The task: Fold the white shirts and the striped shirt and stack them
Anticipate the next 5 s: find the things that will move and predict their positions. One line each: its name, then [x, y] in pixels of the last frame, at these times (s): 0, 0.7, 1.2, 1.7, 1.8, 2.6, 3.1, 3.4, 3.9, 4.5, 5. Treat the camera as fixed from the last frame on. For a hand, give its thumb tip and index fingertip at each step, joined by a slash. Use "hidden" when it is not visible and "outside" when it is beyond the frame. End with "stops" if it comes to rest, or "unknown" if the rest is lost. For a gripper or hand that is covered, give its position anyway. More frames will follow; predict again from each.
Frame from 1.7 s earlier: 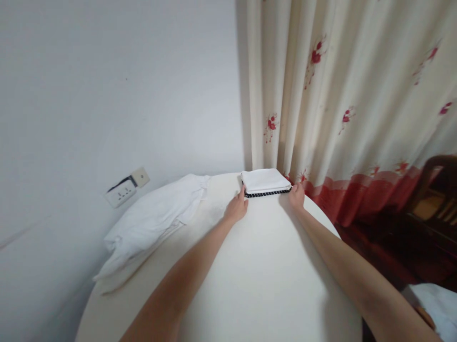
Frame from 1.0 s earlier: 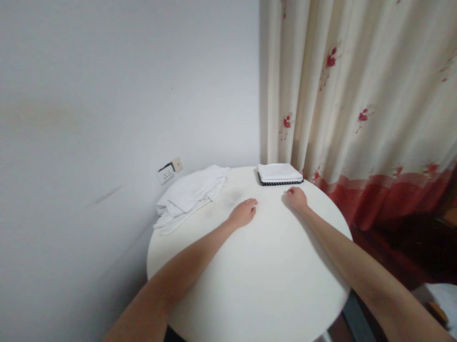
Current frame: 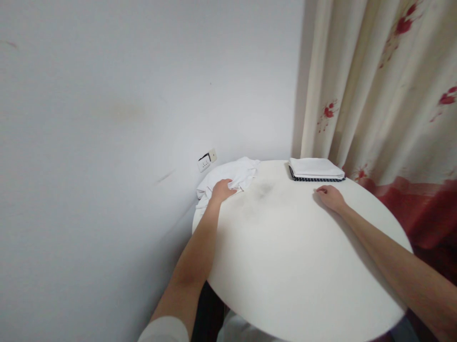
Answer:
white button-up shirt: [232, 175] [233, 174] [233, 177] [236, 178] [236, 177] [245, 180] [243, 181] [243, 181] [246, 186] [253, 200] [264, 198]
left hand: [234, 190]/[232, 181] [225, 175]/[225, 179] [263, 187]/[263, 188] [266, 190]/[268, 193] [260, 185]/[264, 186] [237, 183]/[239, 182] [233, 195]/[231, 188] [225, 189]/[220, 192] [215, 183]/[208, 178] [239, 176]/[248, 167] [289, 213]/[303, 217]
right hand: [320, 192]/[316, 192] [320, 192]/[317, 192] [320, 192]/[316, 192] [319, 192]/[316, 192] [319, 193]/[316, 192] [319, 192]/[316, 192] [281, 207]/[275, 198] [279, 215]/[270, 202] [280, 215]/[274, 216] [277, 219]/[278, 224] [288, 195]/[285, 198]

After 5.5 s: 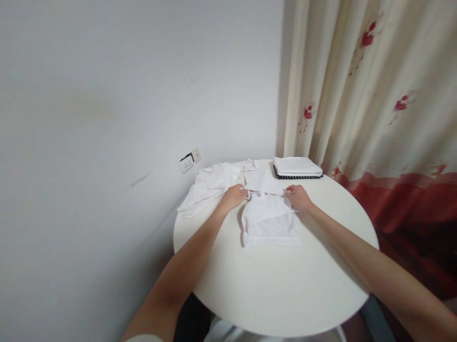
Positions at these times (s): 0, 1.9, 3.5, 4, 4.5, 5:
white button-up shirt: [267, 205] [269, 193] [275, 196] [275, 195] [276, 194] [272, 196]
left hand: [246, 191]/[245, 188] [202, 179]/[202, 176] [249, 201]/[253, 203] [250, 201]/[254, 203] [251, 201]/[253, 203] [246, 189]/[247, 192]
right hand: [287, 193]/[286, 192] [325, 180]/[325, 179] [306, 177]/[309, 172] [301, 168]/[301, 171] [298, 158]/[300, 154] [277, 181]/[279, 183]

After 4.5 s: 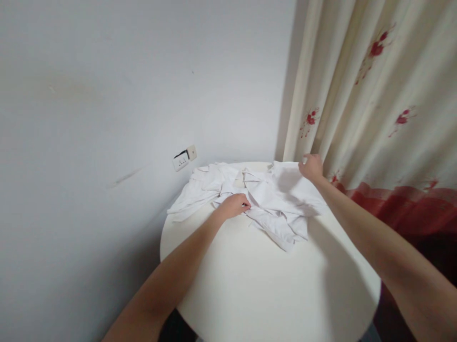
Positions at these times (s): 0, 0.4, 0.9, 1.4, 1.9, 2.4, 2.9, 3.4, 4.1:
white button-up shirt: [275, 199] [270, 202] [277, 200] [288, 201] [286, 201] [285, 211] [283, 214] [284, 218] [283, 245]
left hand: [248, 206]/[250, 208] [244, 193]/[245, 196] [188, 176]/[185, 172] [257, 218]/[261, 210] [261, 221]/[264, 222] [275, 240]/[280, 237] [261, 264]/[270, 250] [251, 252]/[264, 256] [245, 211]/[249, 209]
right hand: [299, 164]/[301, 159] [277, 187]/[279, 188] unknown

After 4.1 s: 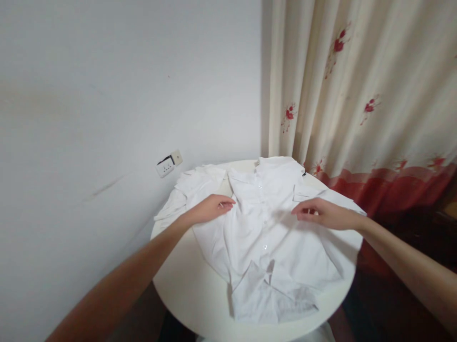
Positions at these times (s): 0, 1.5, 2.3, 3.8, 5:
white button-up shirt: [268, 236] [265, 213] [265, 211] [266, 217] [264, 211]
left hand: [231, 209]/[236, 206] [236, 151]/[232, 155] [251, 165]/[251, 166] [235, 167]/[235, 165] [231, 165]/[234, 159]
right hand: [299, 218]/[293, 219] [297, 151]/[298, 152] [266, 165]/[266, 162] [292, 158]/[292, 158] unknown

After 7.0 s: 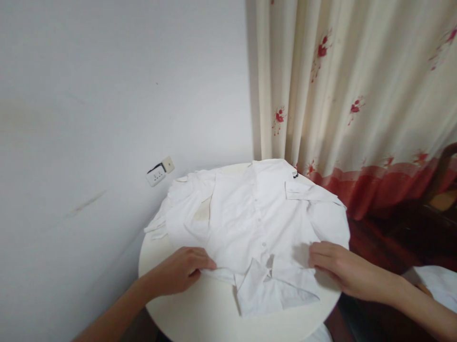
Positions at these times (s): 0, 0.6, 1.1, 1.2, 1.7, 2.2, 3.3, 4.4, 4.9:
left hand: [196, 271]/[216, 272] [234, 302]/[261, 291] [239, 310]/[259, 298] [236, 325]/[259, 297] [252, 307]/[269, 277] [255, 322]/[272, 287] [255, 321]/[267, 287] [255, 294]/[261, 269] [255, 293]/[261, 268]
right hand: [322, 267]/[312, 277] [311, 312]/[292, 294] [310, 300]/[303, 300] [313, 310]/[304, 306] [298, 275]/[287, 277] [296, 298]/[274, 272] [283, 293]/[265, 269] stops

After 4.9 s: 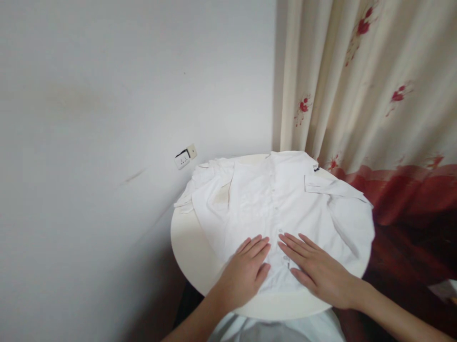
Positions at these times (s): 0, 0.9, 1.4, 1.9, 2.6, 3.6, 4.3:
left hand: [268, 267]/[275, 247] [269, 270]/[277, 249] [270, 272]/[278, 250] [269, 280]/[278, 252] [269, 283]/[279, 255] [201, 184]/[201, 179] [204, 189]/[203, 183]

